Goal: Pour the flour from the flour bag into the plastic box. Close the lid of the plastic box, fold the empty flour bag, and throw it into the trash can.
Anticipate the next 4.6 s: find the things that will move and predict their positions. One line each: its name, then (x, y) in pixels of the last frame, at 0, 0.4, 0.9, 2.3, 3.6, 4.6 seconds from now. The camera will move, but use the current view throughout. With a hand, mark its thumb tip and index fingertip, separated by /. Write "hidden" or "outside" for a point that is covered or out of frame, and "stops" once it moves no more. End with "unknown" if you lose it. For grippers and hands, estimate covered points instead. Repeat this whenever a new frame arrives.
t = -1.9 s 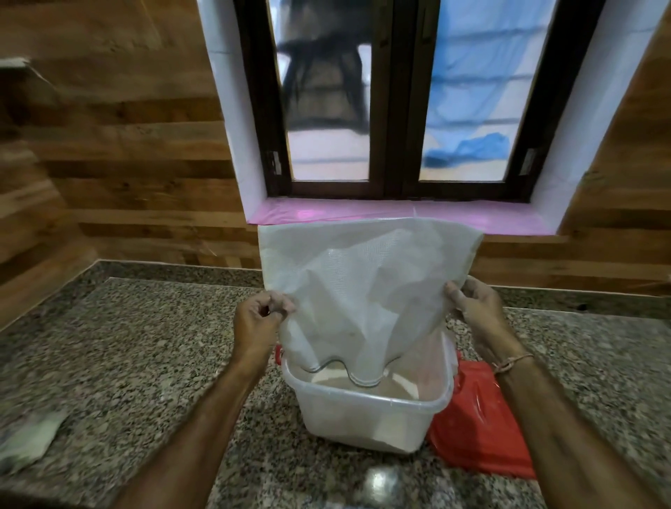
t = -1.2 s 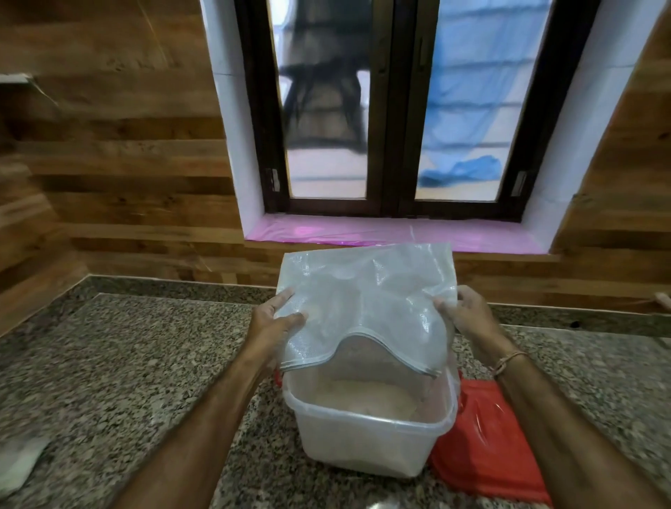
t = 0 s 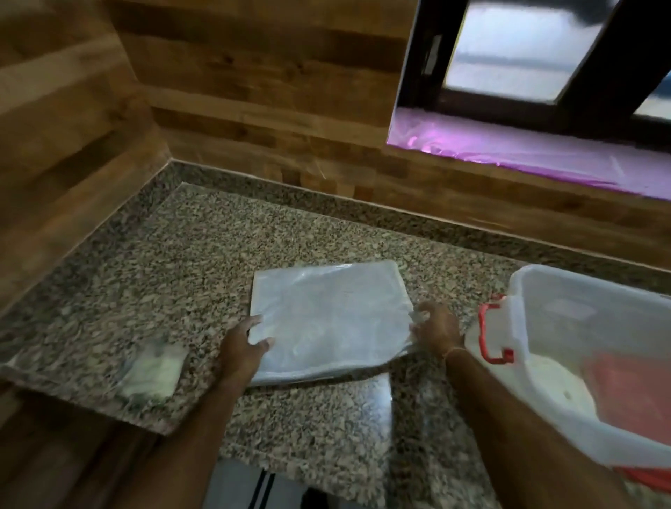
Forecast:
translucent plastic box: (582, 362) (582, 362) (582, 362) (582, 362) (582, 362) (575, 424)
red plastic lid: (632, 404) (632, 404) (632, 404) (660, 430) (607, 346) (617, 355)
left hand: (273, 341)/(264, 324) (264, 361)/(256, 336) (375, 280)/(347, 243) outside (584, 315)/(515, 279) (587, 329)/(511, 299)
right hand: (414, 327)/(415, 317) (418, 343)/(412, 341) (449, 278)/(469, 247) outside outside outside

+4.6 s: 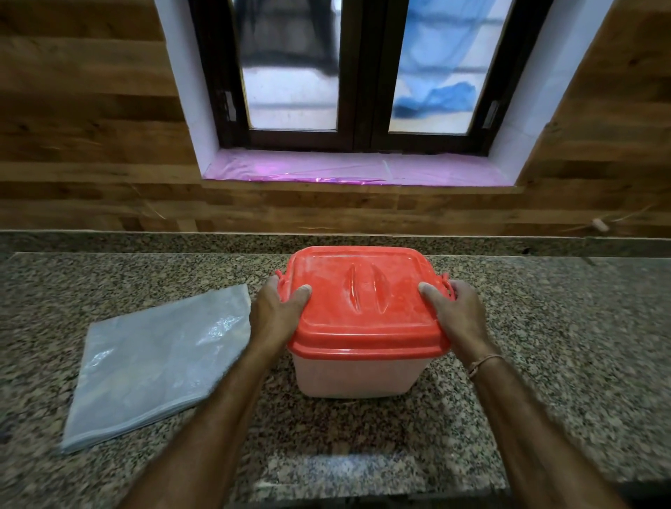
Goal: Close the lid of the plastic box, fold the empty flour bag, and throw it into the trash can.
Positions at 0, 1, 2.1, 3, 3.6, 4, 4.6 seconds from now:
white plastic flour bag: (159, 359) (159, 359) (177, 349) (195, 373) (164, 295) (164, 372) (194, 382)
translucent plastic box: (360, 362) (352, 271) (349, 258) stops
red plastic lid: (366, 297) (357, 215) (331, 212) stops
left hand: (312, 279)/(282, 276) (315, 205)/(284, 202) (160, 347)/(117, 341) (143, 354)/(127, 348) (100, 281)/(102, 296) (108, 381)/(89, 398) (177, 374)/(157, 358)
right hand: (424, 281)/(436, 285) (400, 203)/(413, 196) (267, 329)/(285, 318) (250, 354)/(252, 351) (232, 271)/(228, 287) (228, 352)/(231, 366) (209, 388)/(211, 383)

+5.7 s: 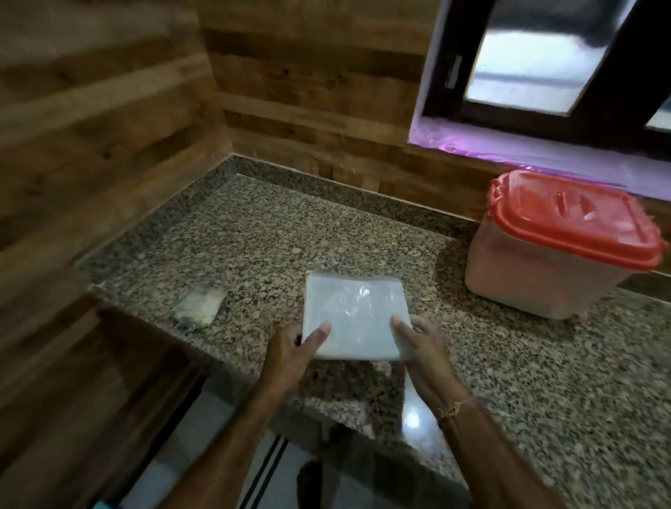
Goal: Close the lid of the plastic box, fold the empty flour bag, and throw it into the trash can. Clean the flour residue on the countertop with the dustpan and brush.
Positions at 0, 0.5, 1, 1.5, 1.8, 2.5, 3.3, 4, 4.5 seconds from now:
white plastic flour bag: (355, 317) (285, 444) outside outside outside outside outside stops
blue plastic dustpan: hidden outside outside outside outside (169, 499) outside (238, 444) (264, 442)
small pale yellow cleaning cloth: (199, 306) (199, 306) (199, 306) (199, 306) (199, 306) (199, 306) (199, 306) (199, 306) (237, 311)
left hand: (328, 326)/(330, 331) (245, 470)/(234, 457) outside outside outside outside outside (208, 367)/(197, 347) (236, 324)/(230, 311)
right hand: (393, 320)/(388, 324) (322, 431)/(312, 419) outside outside outside outside outside (248, 482)/(249, 497) (256, 499)/(250, 507)

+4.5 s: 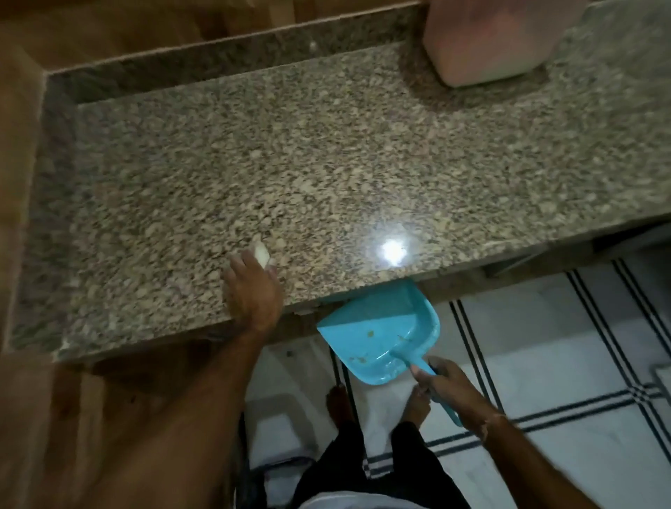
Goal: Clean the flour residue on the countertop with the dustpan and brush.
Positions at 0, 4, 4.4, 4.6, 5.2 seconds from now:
blue plastic dustpan: (380, 332) (651, 259) (651, 259) (653, 258) (621, 272)
small pale yellow cleaning cloth: (258, 255) (617, 84) outside outside (632, 195)
left hand: (270, 267)/(249, 260) (625, 90)/(598, 92) outside outside (636, 194)/(626, 202)
right hand: (412, 368)/(410, 375) outside outside outside (647, 319)/(641, 309)

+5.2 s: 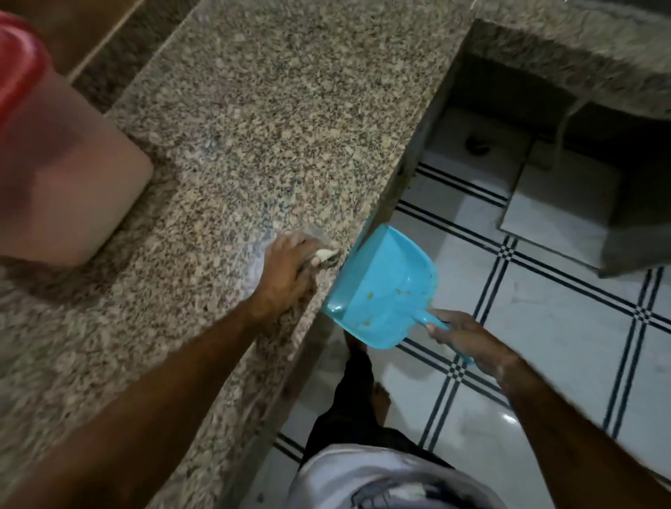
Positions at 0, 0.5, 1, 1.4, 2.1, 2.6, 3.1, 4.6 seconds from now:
blue plastic dustpan: (384, 289) (362, 346) (347, 352) (336, 366) (345, 362) (340, 362) (329, 376) (328, 371)
small pale yellow cleaning cloth: (319, 253) (178, 318) (168, 356) (252, 346) (233, 363) (254, 337) (284, 340) (289, 373)
left hand: (318, 255)/(327, 250) (166, 318)/(173, 317) (167, 365)/(164, 350) (248, 360)/(241, 341) (240, 380)/(217, 370) (248, 333)/(250, 327) (281, 343)/(277, 345) (292, 382)/(283, 373)
right hand: (427, 324)/(418, 314) (409, 388)/(402, 378) (392, 396)/(385, 390) (380, 395)/(374, 396) (399, 375)/(393, 378) (397, 370)/(386, 366) (372, 387)/(362, 385) (363, 389)/(354, 388)

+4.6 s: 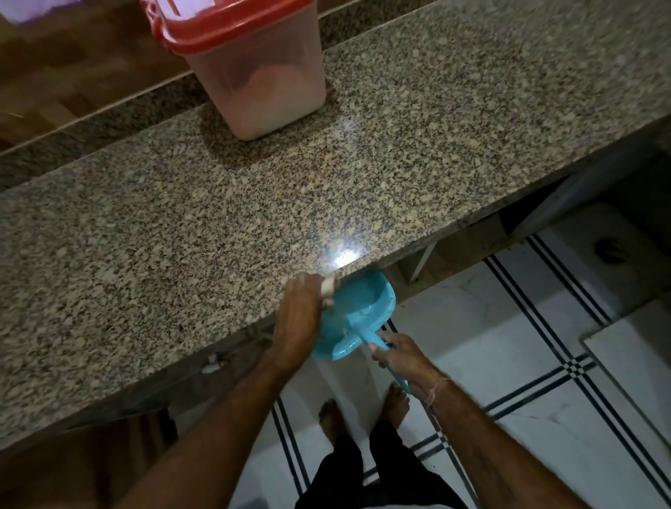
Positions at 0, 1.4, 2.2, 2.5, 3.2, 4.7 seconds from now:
blue plastic dustpan: (352, 313) (340, 329) outside outside outside outside
small pale yellow cleaning cloth: (327, 289) (323, 288) outside outside outside outside
left hand: (325, 296)/(323, 286) (323, 292)/(318, 284) outside outside outside outside
right hand: (369, 344)/(363, 338) (367, 363)/(360, 357) outside outside outside outside

